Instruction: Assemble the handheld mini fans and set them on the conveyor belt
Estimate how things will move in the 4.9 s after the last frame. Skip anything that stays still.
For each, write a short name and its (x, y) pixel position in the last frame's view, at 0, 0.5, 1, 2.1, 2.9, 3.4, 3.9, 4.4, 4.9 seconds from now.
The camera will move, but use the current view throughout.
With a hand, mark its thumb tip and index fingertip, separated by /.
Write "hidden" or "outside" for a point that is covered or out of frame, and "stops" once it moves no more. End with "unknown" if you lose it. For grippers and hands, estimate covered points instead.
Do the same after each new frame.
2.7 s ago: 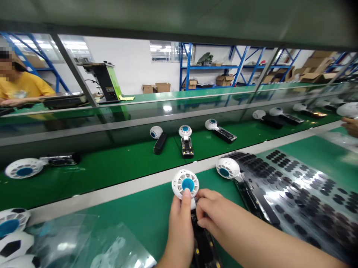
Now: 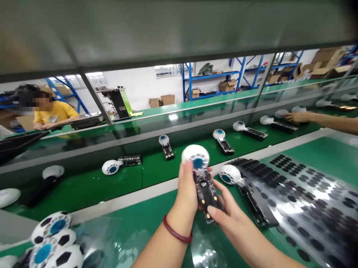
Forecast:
white mini fan with black handle: (202, 182) (203, 215) (200, 211) (197, 202) (194, 198) (195, 156) (196, 145) stops
white mini fan with black handle: (121, 164) (121, 164) (121, 164) (121, 164) (121, 164) (121, 164) (164, 149) (197, 219) (187, 215)
left hand: (188, 160)/(201, 162) (197, 185)/(195, 185) (195, 185)/(192, 182) (191, 186)/(186, 181) (190, 186)/(186, 183) (181, 184)/(183, 183) (185, 186)/(189, 184) (189, 189)/(207, 199) (187, 187)/(203, 198)

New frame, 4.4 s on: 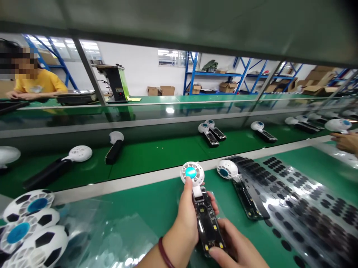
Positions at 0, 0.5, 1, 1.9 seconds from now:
white mini fan with black handle: (200, 206) (194, 202) (199, 198) (201, 185)
left hand: (188, 178)/(206, 189) (186, 176)/(201, 188) (190, 177)/(203, 188) (192, 178)/(201, 180)

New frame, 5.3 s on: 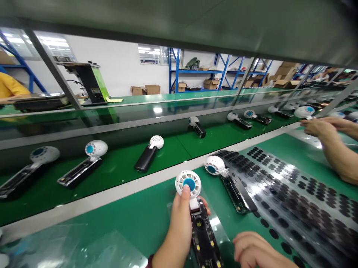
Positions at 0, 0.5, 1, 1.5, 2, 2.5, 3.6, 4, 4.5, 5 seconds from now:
white mini fan with black handle: (197, 218) (198, 219) (199, 220) (196, 213) (195, 211) (199, 211) (172, 136) stops
white mini fan with black handle: (149, 153) (149, 153) (149, 153) (149, 153) (149, 153) (149, 153) (195, 156) (201, 225) (192, 217) (198, 217)
left hand: (186, 183)/(200, 195) (188, 183)/(200, 194) (188, 184)/(198, 192) (188, 184)/(192, 182) (189, 185)/(192, 182) (191, 187)/(193, 183) (177, 183)/(190, 178) (189, 188)/(196, 189) (174, 182)/(200, 202) (183, 186)/(198, 193)

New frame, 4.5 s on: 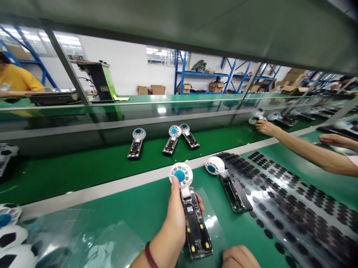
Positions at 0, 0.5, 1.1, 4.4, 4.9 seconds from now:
white mini fan with black handle: (191, 208) (196, 208) (195, 201) (176, 138) (176, 138)
white mini fan with black handle: (172, 140) (172, 140) (172, 140) (190, 204) (193, 206)
left hand: (176, 178)/(198, 197) (184, 181)/(197, 190) (187, 181)/(193, 180) (173, 178)/(193, 183) (188, 180)/(191, 183)

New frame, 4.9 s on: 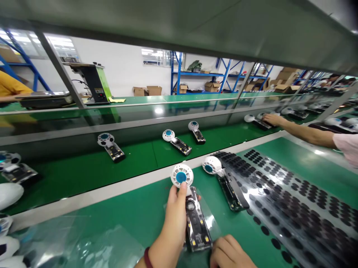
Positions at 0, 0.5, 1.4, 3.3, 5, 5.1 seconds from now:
white mini fan with black handle: (176, 142) (176, 142) (176, 142) (212, 132) (240, 131) (240, 131)
white mini fan with black handle: (191, 207) (194, 205) (192, 198) (222, 128) stops
soccer-ball patterned mini fan: (111, 147) (111, 147) (111, 147) (111, 147) (199, 210) (199, 208)
left hand: (185, 181)/(189, 184) (187, 184)/(183, 179) (190, 183)/(183, 178) unknown

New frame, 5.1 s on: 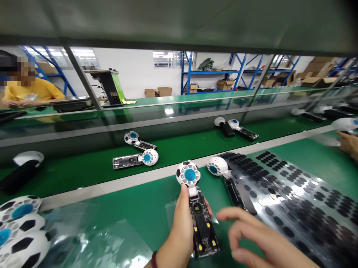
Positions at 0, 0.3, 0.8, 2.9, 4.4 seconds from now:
soccer-ball patterned mini fan: (197, 207) (197, 208) (197, 207) (219, 126) (219, 126)
white mini fan with black handle: (136, 159) (136, 159) (136, 159) (180, 149) (189, 184)
left hand: (185, 185)/(205, 203) (187, 184)/(198, 184) (188, 184)/(198, 186) (185, 185)/(194, 186) (183, 187)/(202, 197)
right hand: (231, 248)/(233, 259) (202, 204)/(202, 211) (202, 206)/(200, 213) (191, 145)/(191, 140) (212, 209)/(214, 217)

